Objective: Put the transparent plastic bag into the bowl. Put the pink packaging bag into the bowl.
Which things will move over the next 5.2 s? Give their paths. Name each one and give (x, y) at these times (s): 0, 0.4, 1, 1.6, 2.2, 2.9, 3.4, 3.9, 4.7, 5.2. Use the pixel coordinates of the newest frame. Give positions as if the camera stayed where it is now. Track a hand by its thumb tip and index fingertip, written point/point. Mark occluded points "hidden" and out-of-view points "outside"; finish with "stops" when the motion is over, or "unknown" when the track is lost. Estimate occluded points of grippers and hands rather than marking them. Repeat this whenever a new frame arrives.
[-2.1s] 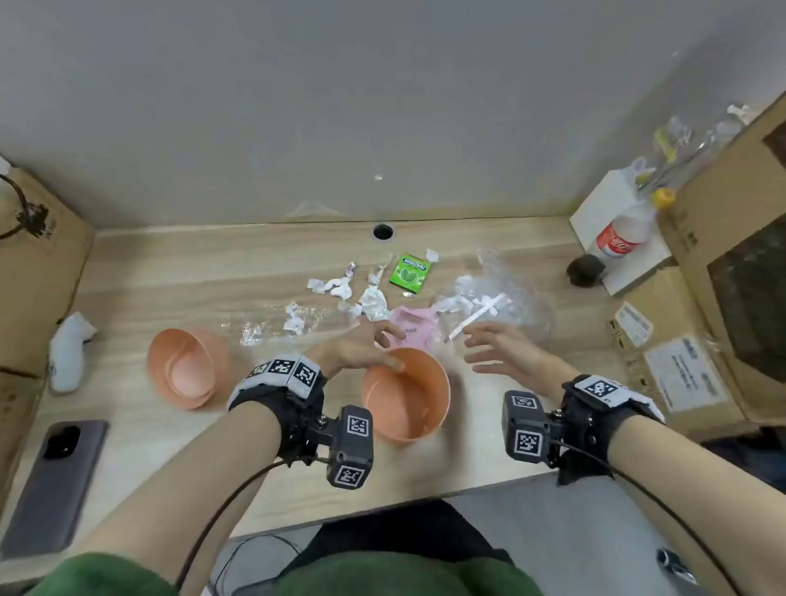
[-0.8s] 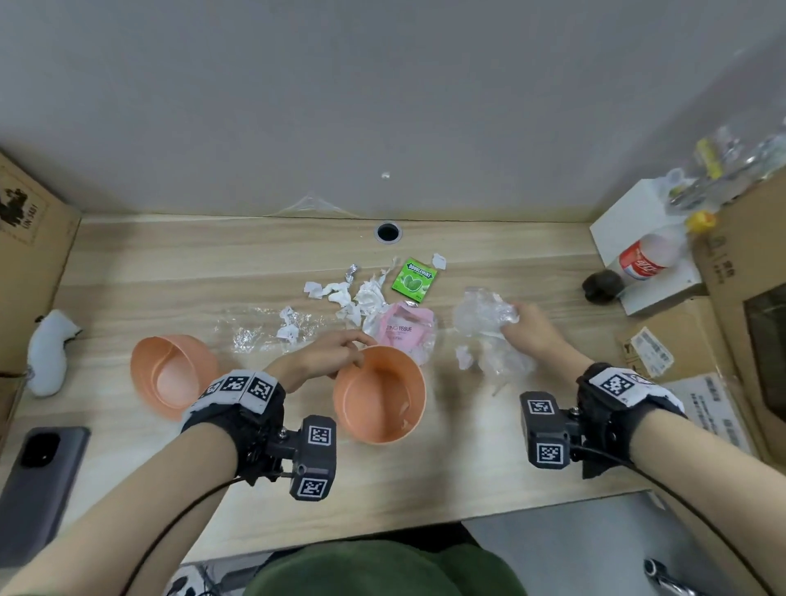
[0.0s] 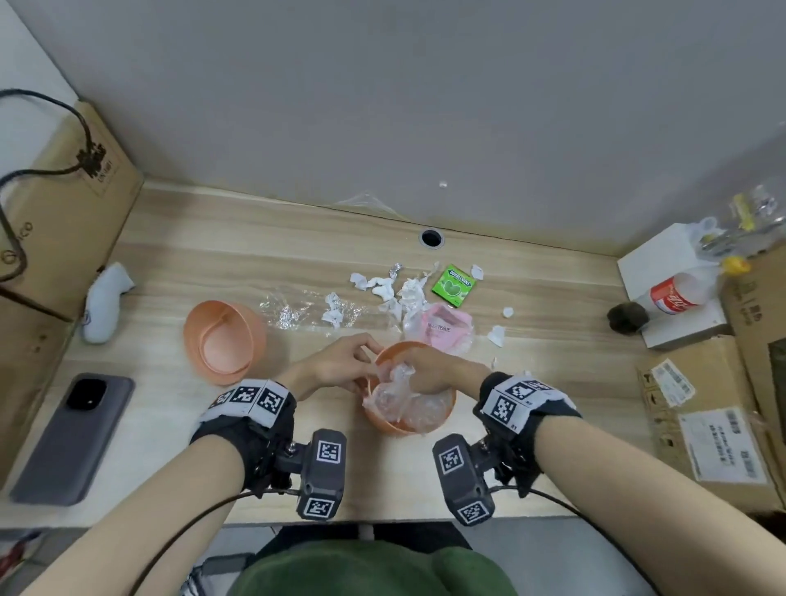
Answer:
transparent plastic bag: (403, 396) (387, 408) (378, 404) (391, 395) (391, 395) (391, 395) hidden hidden hidden hidden
pink packaging bag: (445, 328) (445, 328) (445, 328) (428, 338) (424, 343) (406, 348) (368, 393) (387, 378) (389, 392) (373, 413)
deep orange bowl: (409, 388) (400, 393) (396, 397) (391, 388) (394, 386) (397, 385) (389, 385) (392, 374) (394, 381) (378, 400)
left hand: (389, 374)/(384, 362) (379, 374)/(376, 361) (363, 386)/(369, 368) (366, 372)/(369, 355) (373, 367)/(370, 351) (368, 368)/(374, 353) (362, 376)/(362, 355) (367, 369)/(367, 349) (366, 367)/(365, 353) (350, 384)/(352, 370)
right hand: (406, 383)/(381, 375) (379, 413)/(385, 376) (392, 430)/(379, 424) (423, 336)/(420, 323) (430, 361)/(424, 338) (425, 360)/(407, 348) (371, 413)/(365, 373) (410, 383)/(376, 382) (406, 361)/(382, 362) (382, 393)/(364, 404)

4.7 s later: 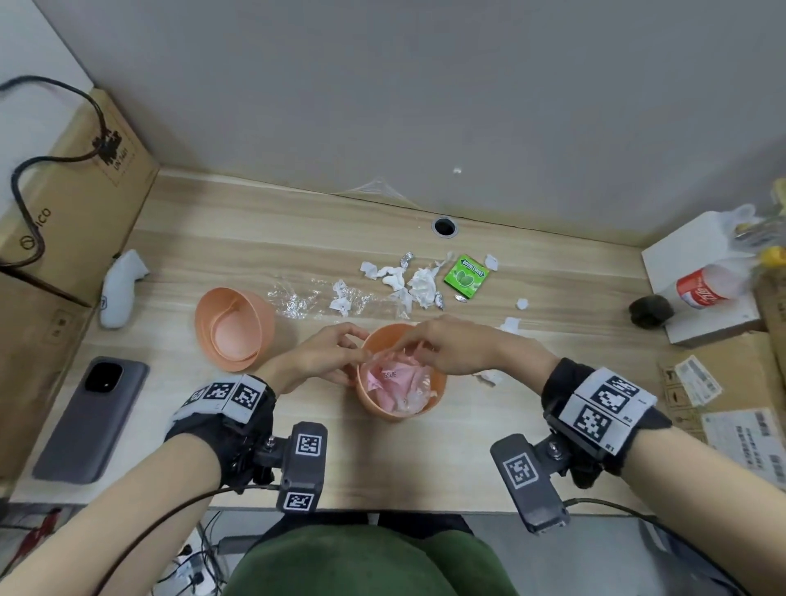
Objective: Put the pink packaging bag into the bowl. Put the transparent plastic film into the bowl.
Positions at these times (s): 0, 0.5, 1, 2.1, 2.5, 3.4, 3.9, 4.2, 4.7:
pink packaging bag: (395, 382) (380, 403) (368, 375) stops
transparent plastic film: (312, 300) (312, 300) (312, 300) (355, 338) (374, 360) (373, 362) (373, 355) (359, 351) (357, 373)
deep orange bowl: (402, 371) (384, 390) (332, 399) (378, 363) (380, 361) (368, 368) (371, 361) stops
left hand: (373, 357)/(373, 342) (357, 373)/(359, 360) (297, 387)/(299, 371) (350, 350)/(350, 335) (353, 354)/(350, 340) (338, 361)/(335, 349) (340, 352)/(338, 342) (346, 355)/(338, 345) (343, 361)/(340, 345)
right hand: (413, 352)/(389, 352) (388, 383)/(370, 394) (381, 314)/(338, 294) (389, 328)/(385, 329) (384, 365)/(376, 362) (428, 355)/(403, 332) (389, 344)/(393, 353) (388, 337)/(361, 326) (366, 391)/(367, 378)

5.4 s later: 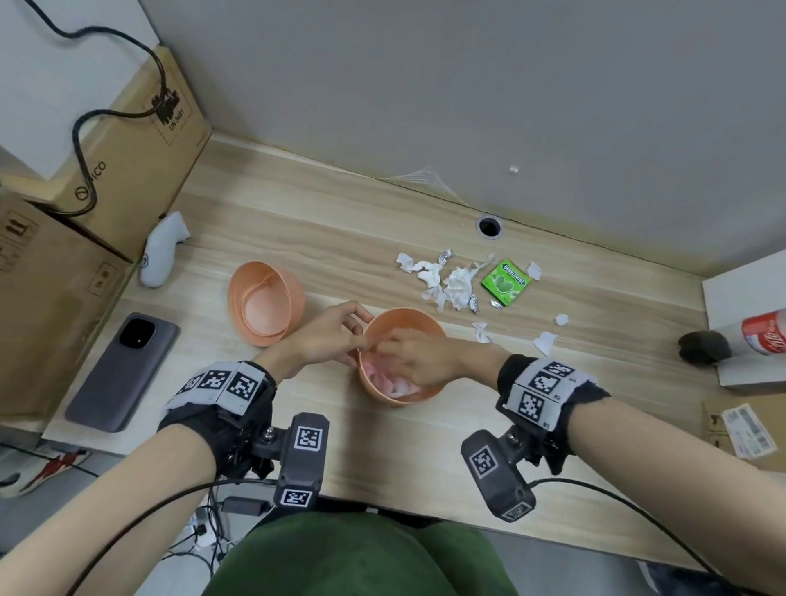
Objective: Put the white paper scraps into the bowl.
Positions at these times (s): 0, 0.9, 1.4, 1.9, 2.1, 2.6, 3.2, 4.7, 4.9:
transparent plastic film: (391, 364) (407, 353) (407, 353) hidden hidden hidden hidden hidden hidden
crumpled white paper wad: (459, 288) (456, 292) (490, 288) (360, 389) (360, 389) (360, 389) (360, 389) hidden hidden
bunch of white paper scraps: (429, 272) (429, 272) (429, 272) (429, 272) (429, 272) (429, 272) (429, 272) (429, 333) (419, 333)
white paper strip: hidden hidden hidden hidden (459, 292) (459, 292) (464, 300) hidden (473, 328)
deep orange bowl: (403, 356) (399, 354) (413, 355) (386, 376) (356, 396) (319, 393) (393, 338) (421, 337) (411, 333)
left hand: (370, 344)/(373, 327) (371, 335)/(374, 320) (388, 337)/(393, 321) (356, 361)/(362, 341) (324, 379)/(333, 360) (286, 375)/(294, 357) (357, 322)/(368, 306) (394, 320)/(399, 303) (383, 314)/(390, 296)
right hand: (390, 372)/(374, 361) (449, 317)/(450, 304) (458, 305)/(451, 296) (415, 318)/(397, 311) (415, 321)/(400, 317) (383, 361)/(354, 348) (471, 311)/(458, 294) (450, 322)/(422, 305) (481, 299)/(458, 290)

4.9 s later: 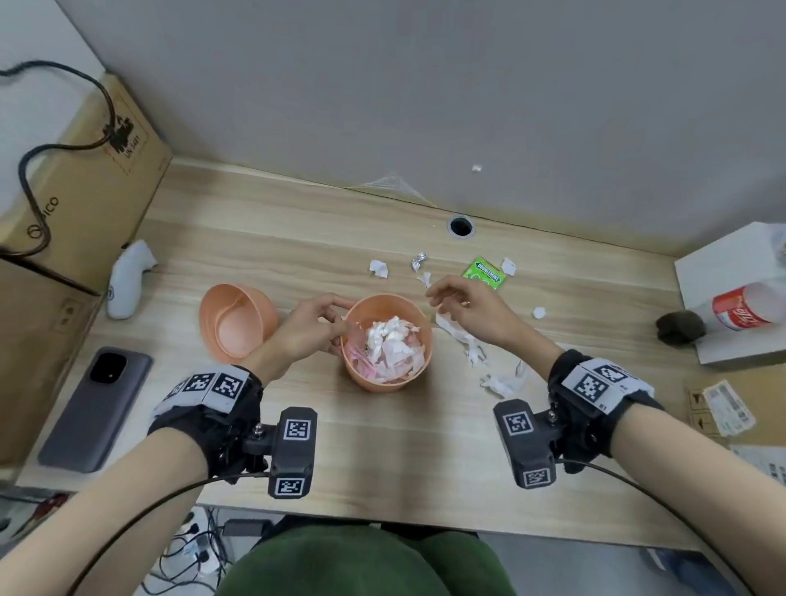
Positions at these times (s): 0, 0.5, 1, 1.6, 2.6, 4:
small twisted paper scrap: (419, 261) (418, 262) (421, 289) hidden hidden hidden
deep orange bowl: (386, 342) (371, 332) (369, 332) (363, 334) (379, 335) (420, 349)
left hand: (356, 326)/(361, 307) (341, 317)/(343, 299) (333, 321)/(341, 301) (325, 326)/(333, 304) (347, 319)/(354, 302) (386, 333)/(391, 314)
right hand: (452, 302)/(429, 295) (431, 290)/(419, 256) (423, 293)/(417, 289) (388, 265)/(368, 268) (460, 330)/(460, 322) (532, 394)/(556, 376)

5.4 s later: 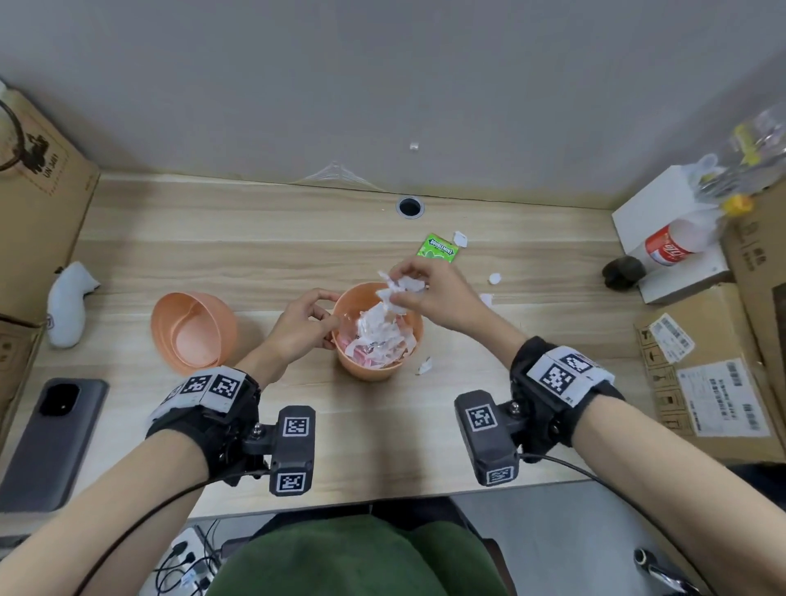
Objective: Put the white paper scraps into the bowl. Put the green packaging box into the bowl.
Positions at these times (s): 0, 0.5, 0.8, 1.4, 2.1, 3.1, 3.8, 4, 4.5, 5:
clump of torn white paper: (400, 289) (364, 325) hidden hidden hidden hidden hidden hidden hidden hidden
tiny white paper shred: (425, 366) (425, 366) (419, 366) (381, 300) hidden hidden hidden hidden hidden hidden
green gum box: (437, 251) (437, 251) (437, 251) (437, 251) (437, 251) (437, 251) (437, 251) (437, 251) (428, 257) (445, 293)
deep orange bowl: (377, 329) (363, 330) (351, 331) (365, 325) (404, 297) (401, 290) (383, 306) (375, 302) (372, 298) (370, 297)
left hand: (342, 320)/(346, 300) (326, 320)/(332, 300) (315, 324)/(315, 304) (331, 313)/(334, 295) (372, 283)/(379, 267) (375, 275)/(376, 261) (350, 293)/(355, 276) (341, 290)/(344, 274) (338, 284)/(340, 268) (337, 285)/(342, 268)
right hand: (395, 298)/(392, 282) (448, 339)/(445, 332) (416, 375)/(419, 360) (388, 294)/(380, 296) (503, 330)/(503, 315) (477, 308)/(463, 308) (436, 267)/(422, 268) (450, 283)/(443, 274) (426, 286)/(427, 250) (441, 310)/(452, 281)

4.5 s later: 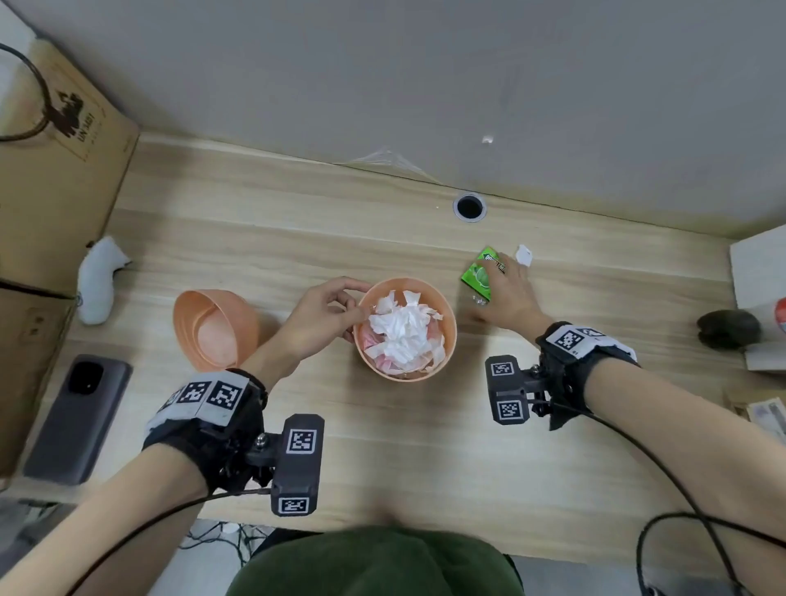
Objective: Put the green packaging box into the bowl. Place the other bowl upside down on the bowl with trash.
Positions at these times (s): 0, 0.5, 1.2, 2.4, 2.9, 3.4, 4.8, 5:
small white paper scrap: (523, 254) (523, 254) (523, 254) (493, 293) hidden hidden hidden hidden
green gum box: (481, 273) (493, 321) (404, 339) (422, 314) (422, 313) (434, 319) stops
orange lid-like bowl: (215, 328) (215, 328) (215, 328) (215, 328) (215, 328) (203, 328) (490, 348) (518, 367)
deep orange bowl: (405, 329) (404, 329) (398, 338) (414, 314) (414, 317) (395, 345) (458, 459) (458, 459)
left hand: (369, 309)/(374, 288) (368, 309)/(376, 291) (378, 324)/(377, 301) (391, 291)/(393, 271) (390, 295)/(389, 276) (258, 310)/(227, 298) (485, 293)/(515, 329) (425, 308)/(443, 310)
right hand: (473, 307)/(481, 263) (485, 342)/(504, 308) (402, 370)/(399, 321) (504, 295)/(488, 291) (420, 313)/(410, 302) (434, 340)/(433, 325) (516, 388)/(528, 307) (544, 378)/(553, 333)

